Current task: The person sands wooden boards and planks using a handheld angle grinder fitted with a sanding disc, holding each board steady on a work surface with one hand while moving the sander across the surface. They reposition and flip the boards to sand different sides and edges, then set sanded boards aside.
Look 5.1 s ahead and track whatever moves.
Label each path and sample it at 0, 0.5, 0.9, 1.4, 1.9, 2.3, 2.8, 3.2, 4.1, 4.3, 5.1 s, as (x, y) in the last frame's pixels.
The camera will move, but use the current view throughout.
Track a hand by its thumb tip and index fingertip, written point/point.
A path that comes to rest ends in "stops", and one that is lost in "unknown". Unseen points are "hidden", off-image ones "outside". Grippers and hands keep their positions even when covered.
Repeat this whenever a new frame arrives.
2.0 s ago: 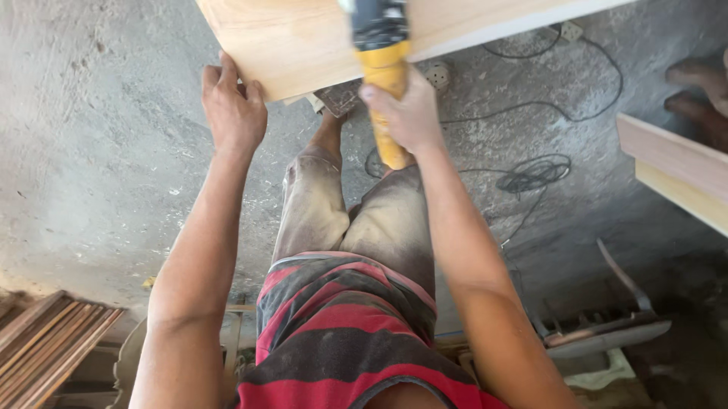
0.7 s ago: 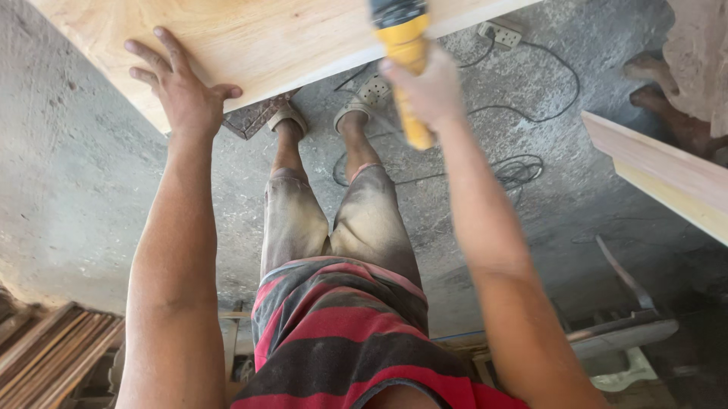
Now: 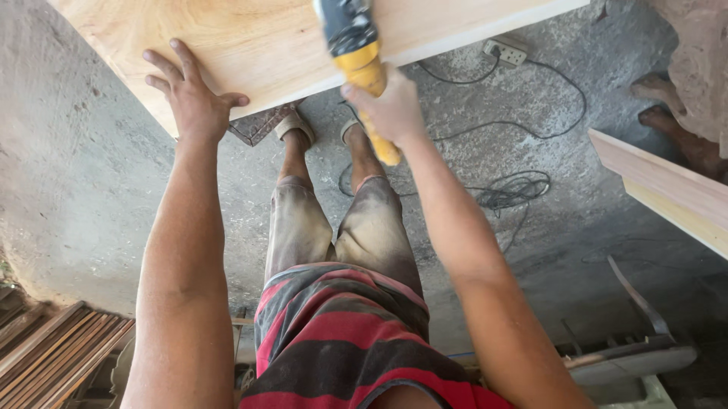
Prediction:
yellow angle grinder with sanding disc: (361, 66) (527, 27) (401, 48) (524, 29) (457, 66) (547, 37) (451, 55) (538, 21) outside outside (366, 88)
left hand: (249, 104)/(169, 39) (247, 104)/(168, 39) (238, 108)/(159, 41) (240, 107)/(159, 41) (239, 108)/(160, 43) (241, 104)/(160, 39) (238, 103)/(157, 35) (240, 102)/(160, 37) (247, 102)/(166, 37) (247, 103)/(168, 39) (247, 92)/(208, 37)
right hand: (351, 88)/(364, 73) (510, 16)/(520, 18) (392, 67)/(407, 55) (510, 22)/(517, 21) (437, 85)/(444, 70) (529, 40)/(530, 38) (435, 77)/(438, 69) (513, 29)/(511, 28) outside outside (352, 110)/(356, 102)

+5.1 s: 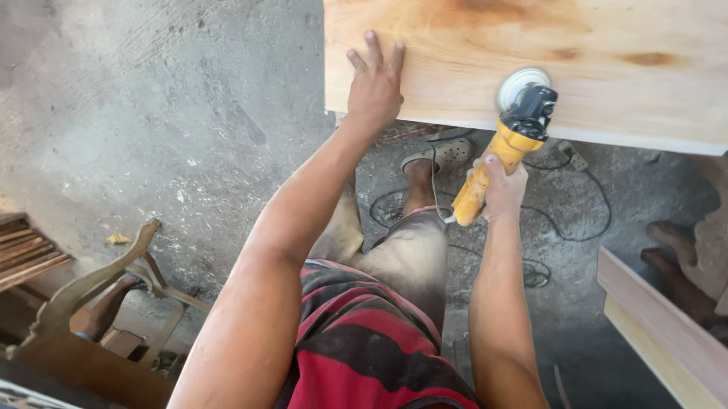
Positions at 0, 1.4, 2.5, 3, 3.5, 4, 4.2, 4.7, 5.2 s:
yellow angle grinder with sanding disc: (512, 143) (555, 135) (393, 84) (545, 103) (379, 100) (419, 76) (396, 78) (488, 61) (529, 96)
left hand: (397, 99)/(399, 42) (342, 108)/(331, 62) (350, 113)/(337, 81) (349, 113)/(338, 87) (348, 114)/(334, 93) (350, 113)/(336, 86) (352, 118)/(334, 72) (339, 95)/(330, 34) (331, 62)/(317, 24)
right hand: (492, 155)/(492, 150) (534, 139)/(527, 142) (379, 101)/(391, 94) (520, 114)/(518, 119) (367, 121)/(382, 108) (399, 92)/(408, 87) (388, 100)/(401, 93) (471, 69)/(480, 64) (483, 82)/(489, 83)

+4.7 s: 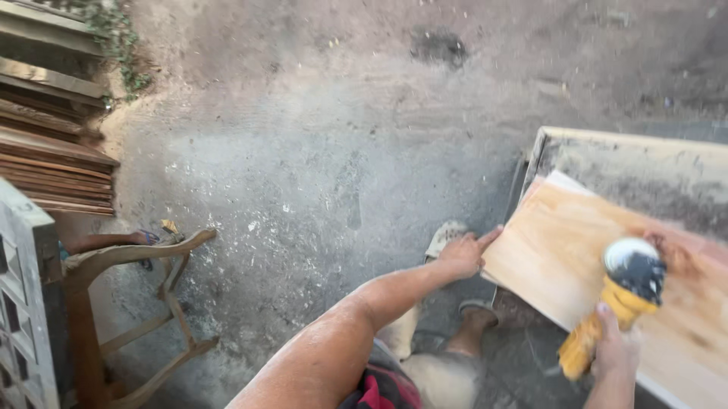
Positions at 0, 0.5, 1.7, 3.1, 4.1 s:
yellow angle grinder with sanding disc: (620, 304) (651, 355) (570, 285) (647, 303) (558, 275)
left hand: (487, 261)/(506, 220) (497, 238)/(500, 209) (495, 293)/(488, 272) (498, 293)/(504, 250) (495, 294)/(478, 244)
right hand: (604, 304)/(608, 300) (614, 320)/(611, 319) (554, 302)/(561, 295) (626, 307)/(627, 304) (546, 288)/(553, 283)

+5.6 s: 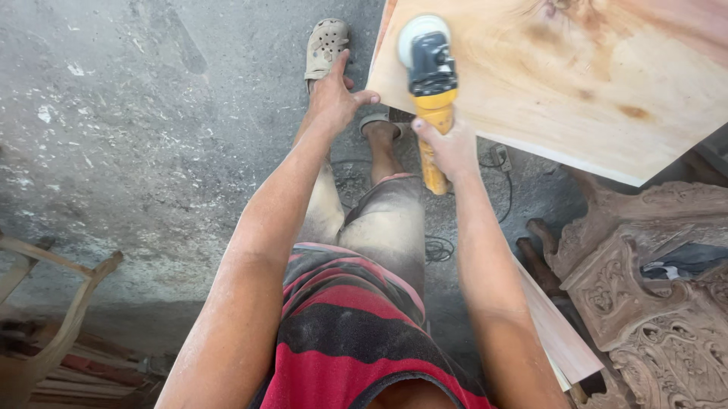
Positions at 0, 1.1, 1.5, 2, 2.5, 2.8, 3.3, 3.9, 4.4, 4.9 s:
yellow angle grinder with sanding disc: (435, 102) (508, 51) (595, 101) (489, 78) (564, 128) (552, 121) (556, 142) (481, 140) (584, 163) (551, 114)
left hand: (376, 102)/(341, 50) (436, 89)/outside (434, 97)/outside (407, 55)/outside (411, 59)/outside (410, 59)/outside (412, 59)/outside (410, 7)/outside (419, 53)/outside (418, 52)/outside
right hand: (415, 119)/(425, 103) (491, 68)/(491, 62) (585, 106)/(575, 104) (481, 92)/(483, 88) (558, 131)/(550, 134) (540, 126)/(531, 126) (545, 143)/(540, 139) (469, 150)/(472, 143) (573, 166)/(568, 162) (544, 132)/(541, 123)

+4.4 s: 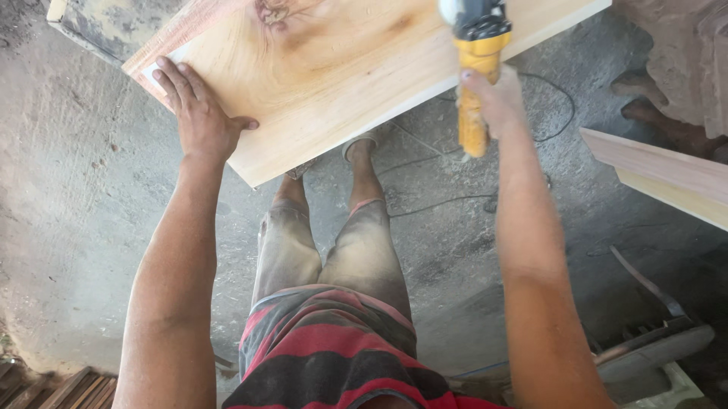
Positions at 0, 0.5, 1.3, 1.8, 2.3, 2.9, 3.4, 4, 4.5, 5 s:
yellow angle grinder with sanding disc: (479, 59) (382, 69) (338, 66) outside (372, 87) (387, 113) (378, 150) (310, 156) (256, 114) outside
right hand: (466, 75)/(468, 69) (384, 92)/(390, 77) (341, 91)/(352, 74) (465, 3)/outside (377, 109)/(381, 90) (379, 135)/(381, 127) (370, 170)/(374, 156) (311, 177)/(316, 162) (259, 139)/(272, 121) (463, 16)/(462, 16)

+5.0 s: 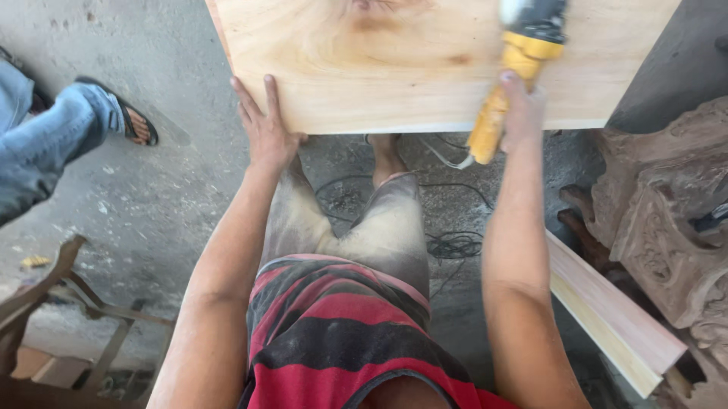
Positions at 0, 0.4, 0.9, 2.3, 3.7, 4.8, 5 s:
yellow angle grinder with sanding disc: (522, 61) (605, 159) (618, 238) (376, 121) (520, 126) outside (651, 171)
pale knotted wooden board: (438, 57) (438, 57) (498, 72) outside outside outside outside
left hand: (305, 142)/(268, 78) (315, 134)/(341, 97) (280, 99)/(297, 73) (333, 16)/outside outside outside outside
right hand: (507, 78)/(505, 77) (590, 181)/(574, 164) (585, 258)/(578, 226) (347, 174)/(364, 145) (474, 165)/(485, 147) (720, 193)/(706, 169) (613, 201)/(612, 177)

